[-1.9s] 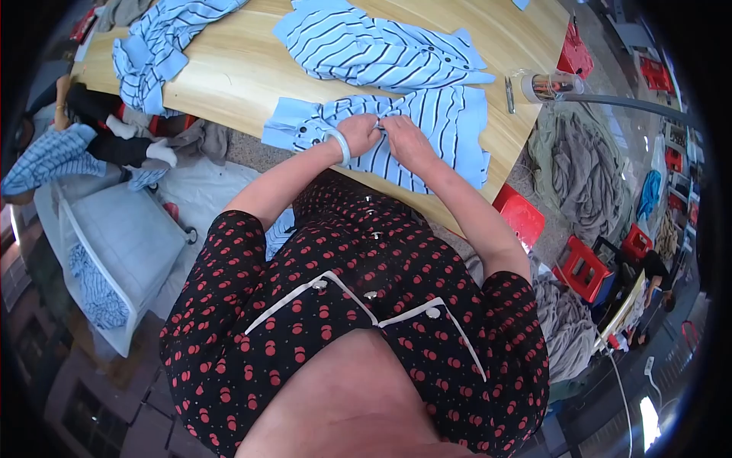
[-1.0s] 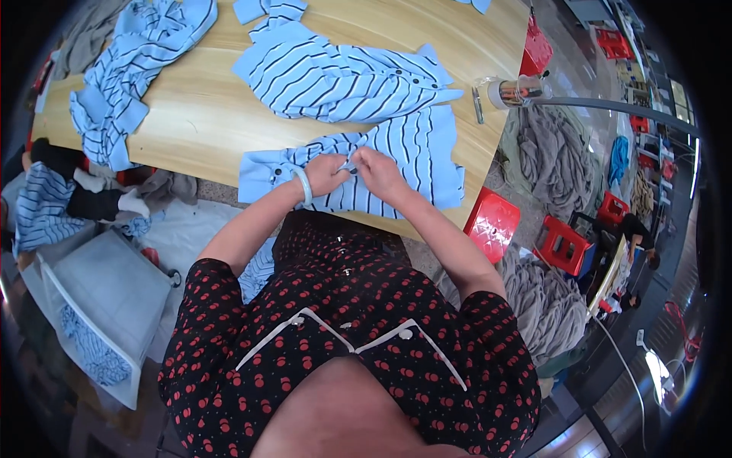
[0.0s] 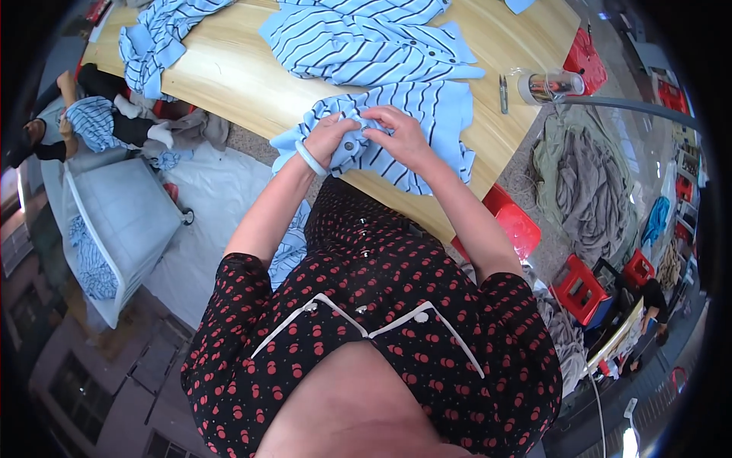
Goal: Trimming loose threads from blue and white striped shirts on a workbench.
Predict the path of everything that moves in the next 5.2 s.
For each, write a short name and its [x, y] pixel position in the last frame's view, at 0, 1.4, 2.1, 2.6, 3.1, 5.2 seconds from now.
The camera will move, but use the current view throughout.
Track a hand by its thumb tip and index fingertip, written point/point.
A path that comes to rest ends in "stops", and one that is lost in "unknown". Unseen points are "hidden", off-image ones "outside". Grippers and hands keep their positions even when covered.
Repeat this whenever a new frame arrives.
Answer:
blue striped shirt: [389, 132] [385, 137] [388, 198] [288, 297] hidden hidden
small stack of blue striped shirts: [364, 46] [357, 28] [322, 114] [243, 285] hidden hidden
left hand: [358, 124]/[364, 123] [331, 135]/[337, 131] [329, 158]/[339, 157] [255, 341]/[253, 330] [282, 319]/[279, 327] [263, 204]/[268, 205]
right hand: [368, 133]/[366, 117] [401, 33]/[409, 11] [349, 193]/[338, 180] [284, 218]/[267, 214] [310, 207]/[295, 204] [162, 229]/[155, 246]

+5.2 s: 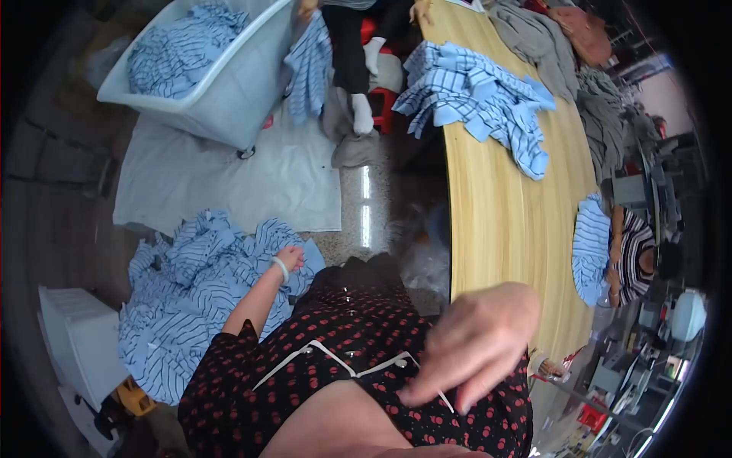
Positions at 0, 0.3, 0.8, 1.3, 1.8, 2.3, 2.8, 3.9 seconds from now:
bundle of blue striped shirts: [183, 52] [183, 52] [183, 52] [183, 52] [151, 55] [153, 53] [151, 55] outside
left hand: [294, 254]/[296, 258] [272, 257]/[274, 258] [189, 170]/[193, 172] [134, 99]/[118, 97] [147, 57]/[138, 39] [147, 56]/[147, 47] [144, 71]/[148, 68] unknown
right hand: [469, 416]/[421, 406] [340, 244]/[308, 226] [246, 96]/[239, 99] [179, 76]/[188, 51] [166, 67]/[173, 40] [173, 57]/[175, 37] [152, 70]/[155, 66] unknown

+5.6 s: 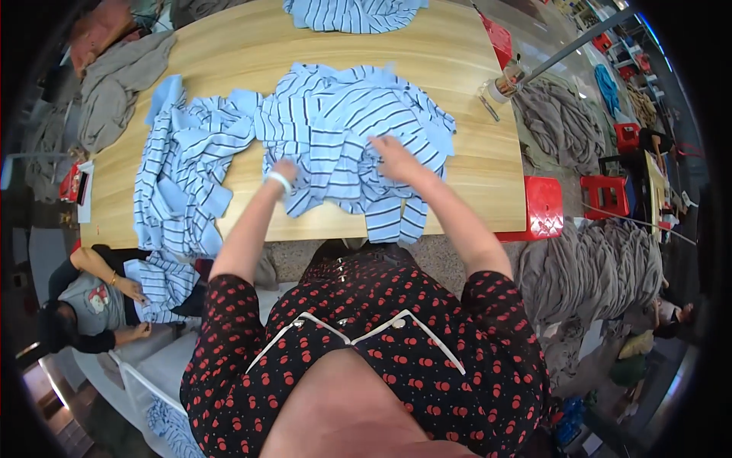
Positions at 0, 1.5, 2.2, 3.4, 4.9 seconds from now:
bundle of blue striped shirts: [349, 137] [448, 89] stops
blue striped shirt: hidden [420, 117] [421, 110] [466, 116] [438, 139]
metal thread snips: [488, 108] [506, 105] [496, 117] [515, 78] [482, 111]
left hand: [294, 161]/[289, 161] [447, 150]/[427, 144] [429, 87]/[429, 82] [468, 115]/[466, 112] [437, 128]/[442, 130]
right hand: [383, 165]/[372, 136] [494, 119]/[498, 112] [487, 124]/[485, 126] [497, 87]/[494, 86] [450, 130]/[446, 119]

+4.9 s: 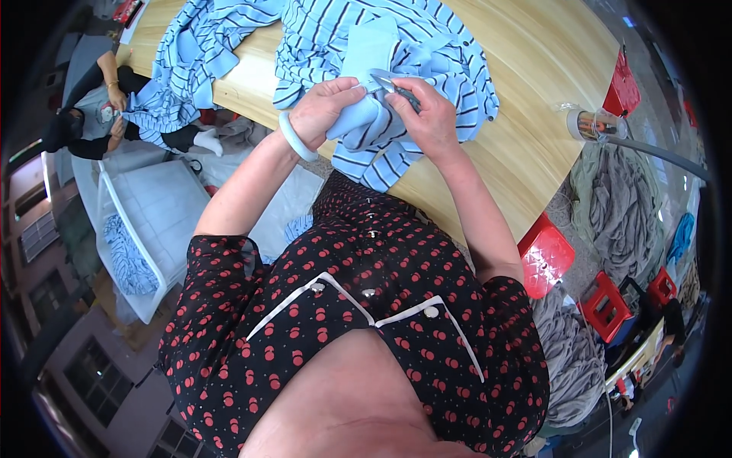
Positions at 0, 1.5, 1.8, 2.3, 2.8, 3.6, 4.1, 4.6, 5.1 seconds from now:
blue striped shirt: [383, 103] [384, 114] [386, 115] [383, 120] [380, 123] [384, 118] [383, 123] stops
metal thread snips: [398, 92] [411, 112] [405, 108] [401, 105] [398, 110] [430, 114] [409, 115] [403, 112] [404, 119]
left hand: [363, 89]/[374, 94] [363, 106]/[364, 104] [371, 103]/[378, 101] [374, 103]/[383, 101] [370, 107]/[379, 104] [362, 114]/[361, 112] [373, 108]/[382, 107] [376, 109]/[385, 105] [365, 115]/[375, 113]
right hand: [391, 99]/[396, 83] [403, 118]/[409, 105] [398, 115]/[404, 100] [395, 113]/[400, 98] [389, 115]/[394, 99] [418, 115]/[426, 102] [399, 121]/[406, 105] [396, 120]/[403, 107] [395, 123]/[401, 110]

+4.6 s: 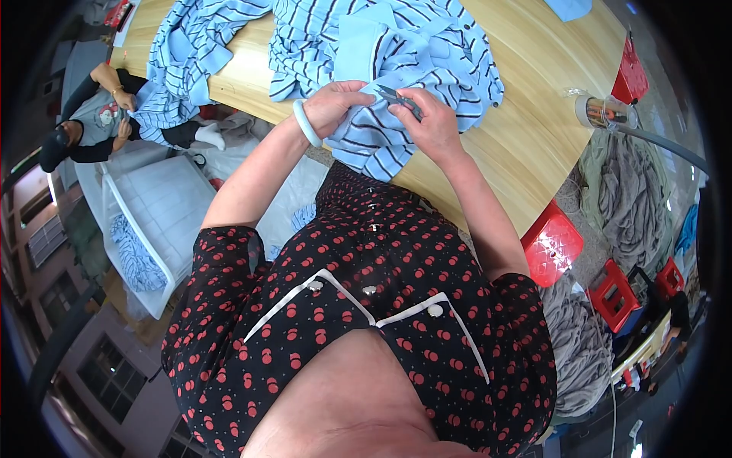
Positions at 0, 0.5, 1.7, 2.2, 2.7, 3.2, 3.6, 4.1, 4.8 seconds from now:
blue striped shirt: [381, 112] [380, 113] [387, 115] [384, 116] [385, 116] [396, 116] [398, 119] stops
metal thread snips: [401, 101] [403, 108] [421, 108] [416, 107] [417, 113] [445, 110] [443, 117] [436, 118] [433, 118]
left hand: [373, 99]/[382, 95] [362, 106]/[373, 103] [384, 103]/[392, 101] [388, 104]/[395, 101] [375, 107]/[382, 106] [397, 109]/[391, 98] [401, 116]/[399, 114] [403, 107]/[408, 105] [400, 105]/[405, 104]
right hand: [394, 110]/[402, 96] [394, 113]/[400, 99] [409, 116]/[417, 99] [407, 116]/[415, 103] [405, 116]/[411, 104] [434, 111]/[441, 103] [431, 124]/[440, 110] [422, 123]/[431, 109] [422, 123]/[429, 114]

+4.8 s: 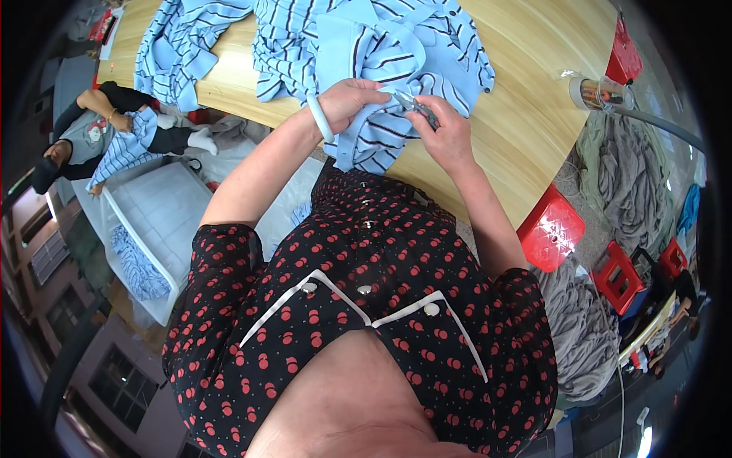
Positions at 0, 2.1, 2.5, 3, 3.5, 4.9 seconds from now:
blue striped shirt: [387, 114] [343, 22] [320, 28] [285, 46] [259, 113] [237, 128]
metal thread snips: [420, 109] hidden hidden [497, 129] stops
left hand: [387, 98]/[393, 96] [323, 44]/[308, 22] [360, 51]/[347, 37] [248, 87]/[254, 104] [262, 144]/[267, 133] [286, 67]/[276, 69]
right hand: [411, 114]/[418, 104] outside [341, 13]/outside [329, 57]/[314, 45] [210, 248]/[220, 240] [161, 182]/[172, 183]

